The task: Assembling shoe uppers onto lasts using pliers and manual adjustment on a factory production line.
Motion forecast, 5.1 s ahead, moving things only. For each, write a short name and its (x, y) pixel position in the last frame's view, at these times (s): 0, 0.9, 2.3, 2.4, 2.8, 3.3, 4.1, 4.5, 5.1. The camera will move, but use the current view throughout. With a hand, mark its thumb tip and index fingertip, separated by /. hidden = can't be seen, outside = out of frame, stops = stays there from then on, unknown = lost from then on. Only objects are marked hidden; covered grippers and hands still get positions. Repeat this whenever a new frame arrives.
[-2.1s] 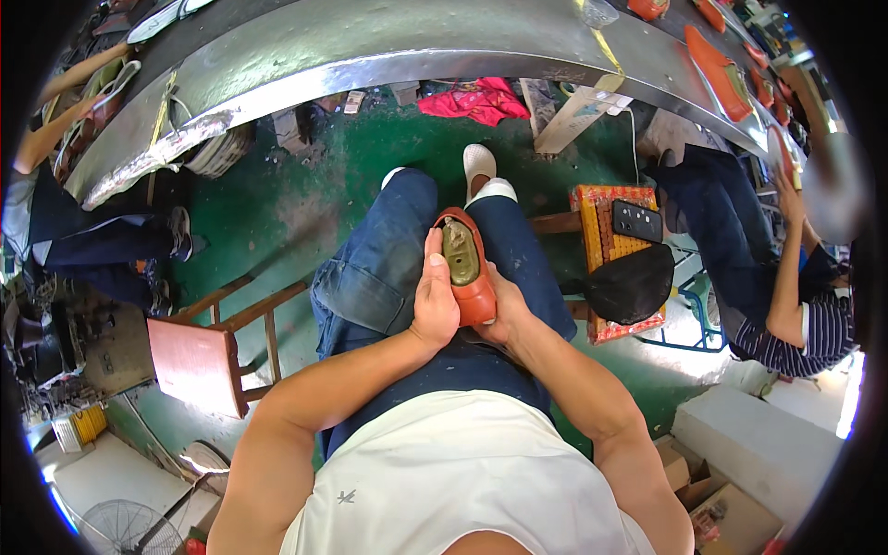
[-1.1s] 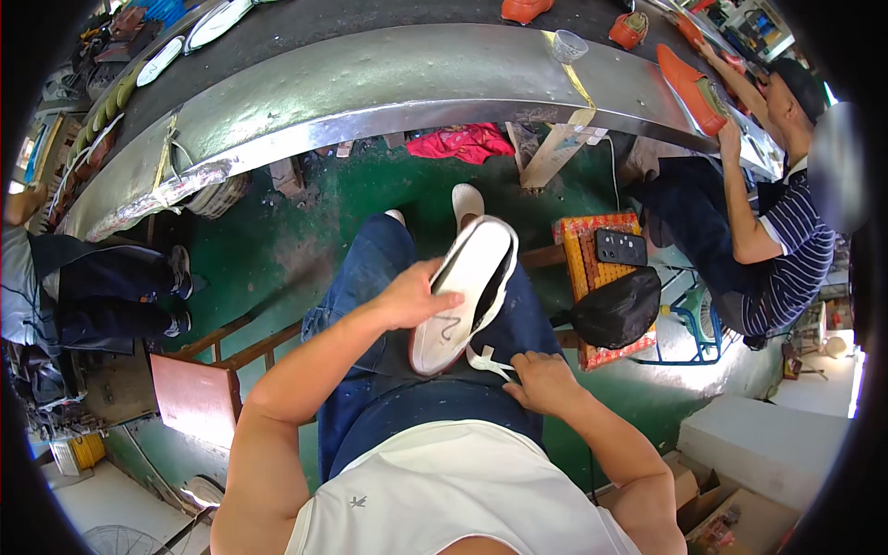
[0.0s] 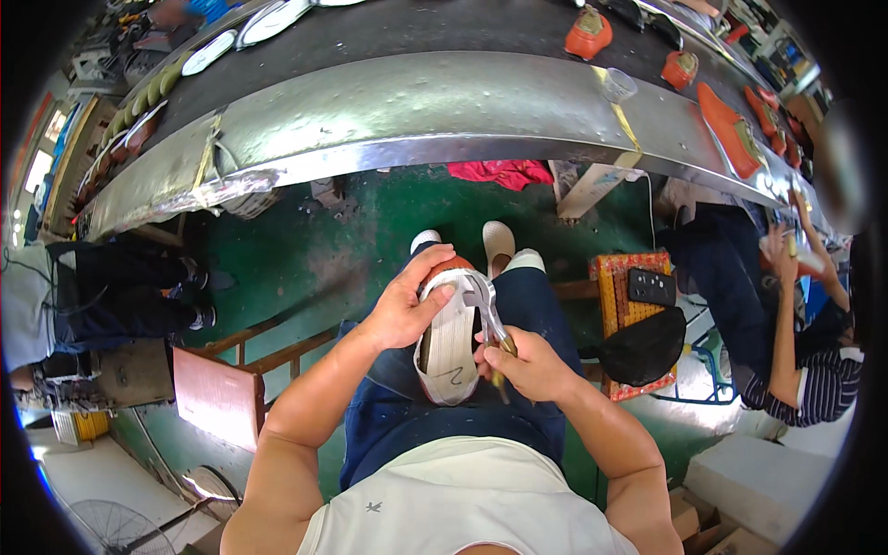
orange shoe on a last: (451, 333) (438, 333) (509, 328) (511, 331) (502, 328) (506, 325) (506, 326) (508, 329) (480, 325)
metal lasting pliers: (493, 327) (460, 316) (532, 363) (531, 364) (502, 368) (527, 333) (527, 313) (509, 353) (508, 347)
left hand: (449, 290)/(451, 253) (429, 283)/(430, 258) (474, 367)/(489, 316) (474, 369)/(489, 319) (462, 316)/(475, 315) (484, 329)/(484, 304) (483, 349)/(476, 313) (483, 365)/(472, 323) (445, 368)/(451, 314)
right hand: (486, 350)/(475, 343) (477, 351)/(485, 340) (542, 384)/(547, 373) (540, 381)/(545, 367) (506, 388)/(513, 375) (529, 357)/(538, 346) (533, 329)/(540, 332) (510, 366)/(518, 369) (492, 359)/(497, 361)

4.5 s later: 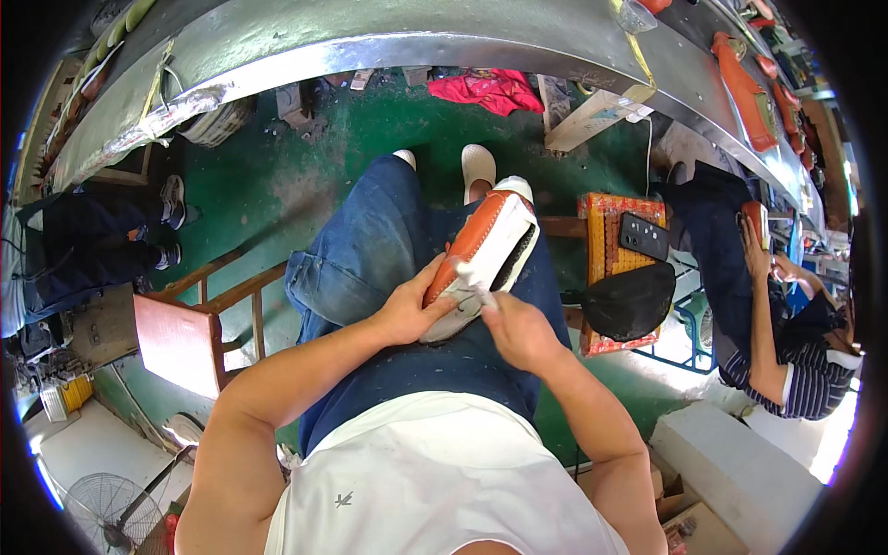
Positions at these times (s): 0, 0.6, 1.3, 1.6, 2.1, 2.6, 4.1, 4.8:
orange shoe on a last: (481, 264) (450, 257) (454, 273) (476, 266) (472, 271) (466, 260) (470, 268) (481, 273)
metal lasting pliers: (481, 293) (480, 288) (544, 303) (519, 294) (517, 256) (502, 274) (497, 300) (499, 331)
left hand: (451, 303)/(441, 254) (407, 307)/(416, 243) (475, 249)/(480, 211) (459, 252)/(455, 247) (461, 220)/(473, 239) (475, 230)/(476, 223) (501, 247)/(489, 235) (484, 289)/(463, 226)
right hand: (482, 308)/(491, 311) (461, 299)/(467, 301) (532, 322)/(531, 314) (513, 326)/(510, 317) (519, 285)/(536, 284) (484, 295)/(486, 305) (499, 326)/(505, 312) (501, 354)/(510, 366)

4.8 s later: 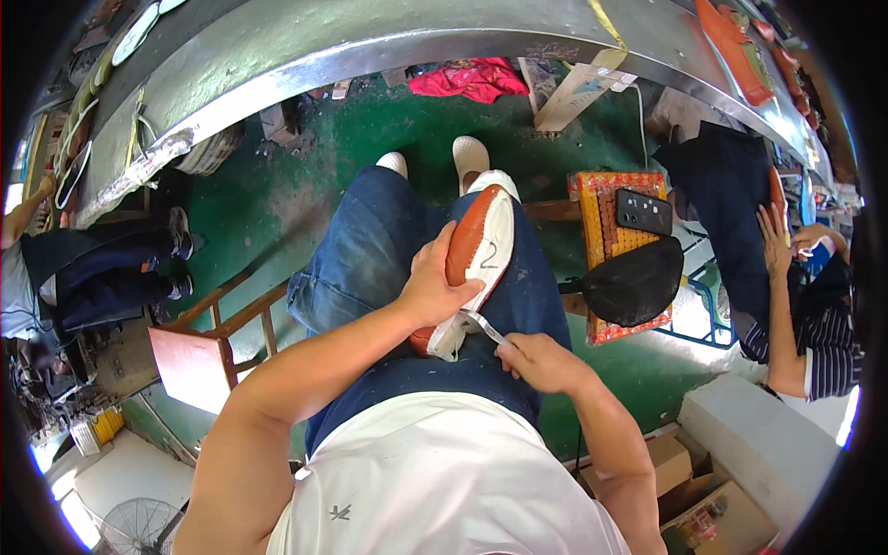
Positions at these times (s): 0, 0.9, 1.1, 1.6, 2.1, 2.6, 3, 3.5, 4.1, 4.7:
orange shoe on a last: (469, 271) (463, 268) (448, 268) (392, 105) (387, 112) (392, 122) (399, 128) (456, 255) (457, 249) outside
metal lasting pliers: (490, 330) (474, 308) (514, 306) (468, 383) (468, 383) (468, 383) (468, 383) (468, 383) hidden hidden
left hand: (473, 287)/(446, 225) (452, 326)/(429, 255) (433, 310)/(430, 251) (325, 112)/(419, 97) (331, 114)/(418, 93) (325, 113)/(407, 85) (336, 126)/(414, 97) (429, 222)/(442, 226) (436, 258)/(425, 219) outside
right hand: (496, 352)/(509, 363) (485, 326)/(496, 330) (513, 313)/(506, 325) (490, 317)/(502, 285) (414, 235)/(409, 201) (417, 249)/(424, 202) (427, 260)/(450, 186) (479, 222)/(441, 226) (480, 271)/(471, 232) outside

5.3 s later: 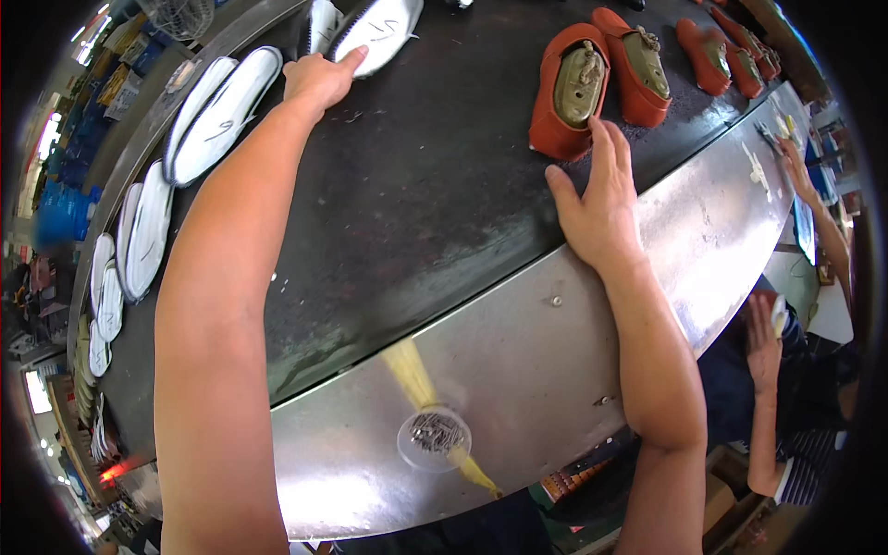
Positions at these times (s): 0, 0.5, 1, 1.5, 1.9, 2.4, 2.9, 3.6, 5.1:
metal lasting pliers: hidden hidden outside outside outside outside outside outside (434, 548)
black shoe with white insole: (379, 33) (255, 436) outside outside outside outside outside outside (436, 549)
black shoe with white insole: (319, 28) (203, 482) (229, 541) (239, 517) stops
left hand: (365, 57)/(313, 67) (242, 506)/(224, 475) (304, 522)/(246, 486) outside outside outside outside outside/(395, 550) (413, 535)/(410, 515)
right hand: (558, 171)/(597, 118) (600, 278)/(621, 244) outside outside outside outside outside outside outside/(449, 554)

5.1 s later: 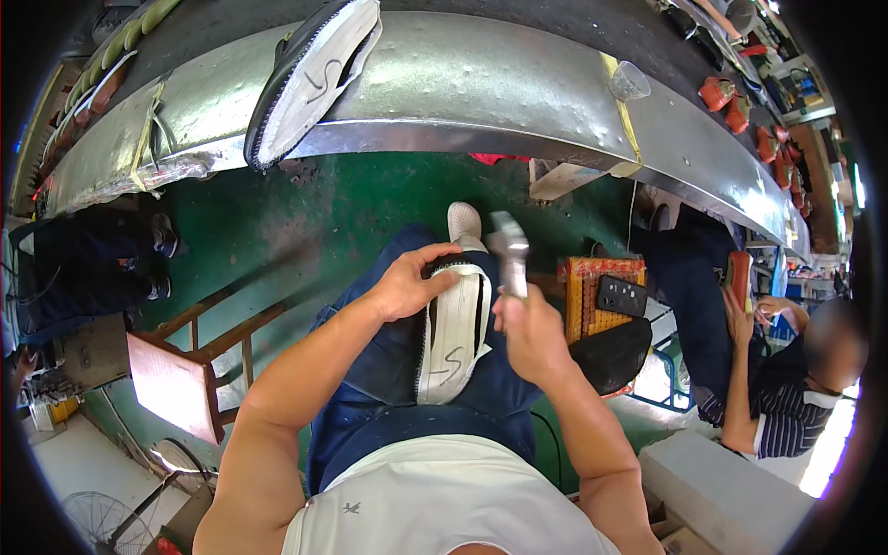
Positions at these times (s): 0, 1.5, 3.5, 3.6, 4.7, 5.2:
metal lasting pliers: (513, 266) (477, 369) (526, 357) (513, 357) (470, 345) (484, 345)
black shoe with white insole: (451, 330) (463, 331) (456, 328) (464, 316) (448, 335) (454, 332)
left hand: (453, 280)/(460, 253) (427, 335)/(429, 314) (489, 293)/(469, 252) (450, 333)/(440, 291) (426, 307)/(445, 303) (452, 311)/(450, 288)
right hand: (500, 306)/(501, 312) (492, 394)/(498, 382) (522, 381)/(518, 365) (516, 391)/(509, 372) (468, 368)/(478, 365) (475, 358)/(468, 372)

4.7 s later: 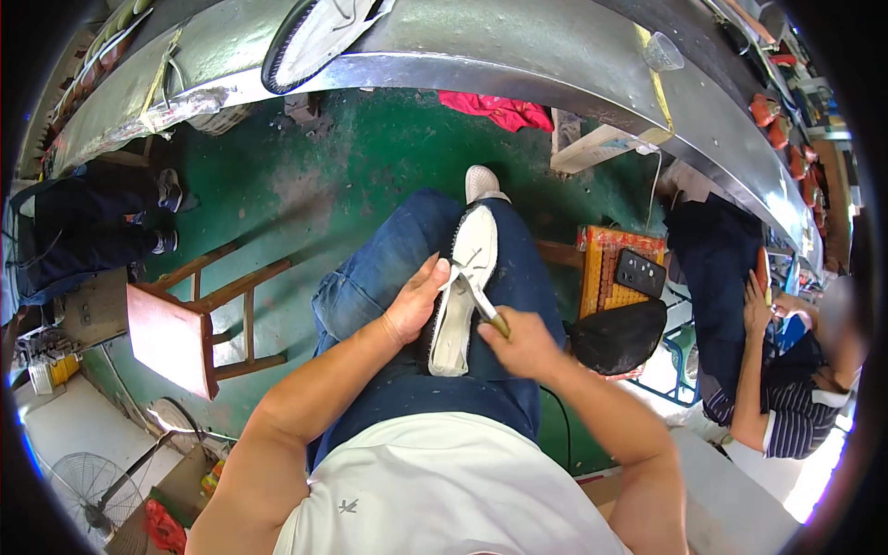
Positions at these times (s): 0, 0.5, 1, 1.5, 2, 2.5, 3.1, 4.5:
metal lasting pliers: (484, 304) (499, 304) (510, 302) (525, 281) (526, 286) (480, 336) (479, 358) (506, 349)
black shoe with white insole: (461, 291) (468, 288) (467, 290) (466, 292) (463, 294) (466, 299) (470, 295) (478, 243)
left hand: (439, 259)/(460, 258) (468, 264)/(466, 243) (478, 269)/(469, 248) (480, 263)/(469, 256) (485, 277)/(476, 268) (483, 282)/(474, 274) (476, 298)/(466, 264) (428, 270)/(465, 221)
right hand: (480, 328)/(491, 326) (488, 318)/(479, 333) (507, 324)/(506, 332) (531, 298)/(529, 313) (524, 315)/(531, 327) (502, 357)/(511, 335) (493, 381)/(502, 368) (510, 373)/(521, 370)

